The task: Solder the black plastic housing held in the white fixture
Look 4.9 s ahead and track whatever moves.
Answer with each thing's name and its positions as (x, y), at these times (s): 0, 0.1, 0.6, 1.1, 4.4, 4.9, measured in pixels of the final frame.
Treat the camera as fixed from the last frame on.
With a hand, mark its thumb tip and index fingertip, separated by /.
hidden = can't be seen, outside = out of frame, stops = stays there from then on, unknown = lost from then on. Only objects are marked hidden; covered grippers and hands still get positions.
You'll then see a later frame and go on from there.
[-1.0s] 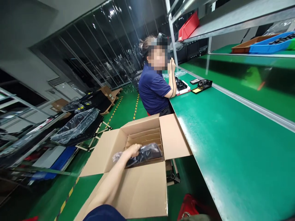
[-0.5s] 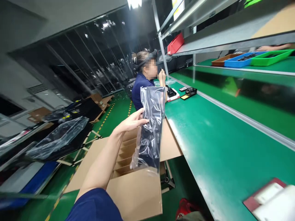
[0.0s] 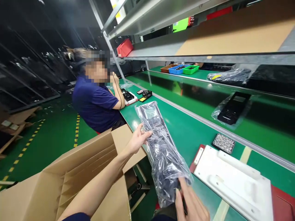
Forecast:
black plastic housing: (162, 153) (166, 153) (173, 153) (172, 146) (256, 189) (268, 195)
clear plastic bag: (163, 155) (166, 155) (174, 156) (173, 149) (190, 123) (190, 123)
left hand: (154, 131)/(146, 123) (156, 132)/(148, 125) (161, 140)/(155, 135) (166, 144)/(159, 134) (234, 188)/(224, 184) (230, 172)/(227, 173)
right hand: (177, 192)/(178, 176) (184, 191)/(189, 174) (204, 189)/(206, 175) (196, 174)/(214, 165) outside outside/(287, 220)

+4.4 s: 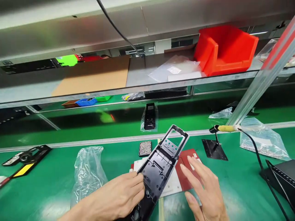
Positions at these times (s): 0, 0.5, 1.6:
black plastic housing: (156, 175) (167, 168) (164, 171)
left hand: (143, 192)/(141, 195) (147, 175)/(147, 177) (141, 171)/(151, 169)
right hand: (189, 189)/(183, 168) (181, 191)/(177, 173) (181, 182)/(175, 174)

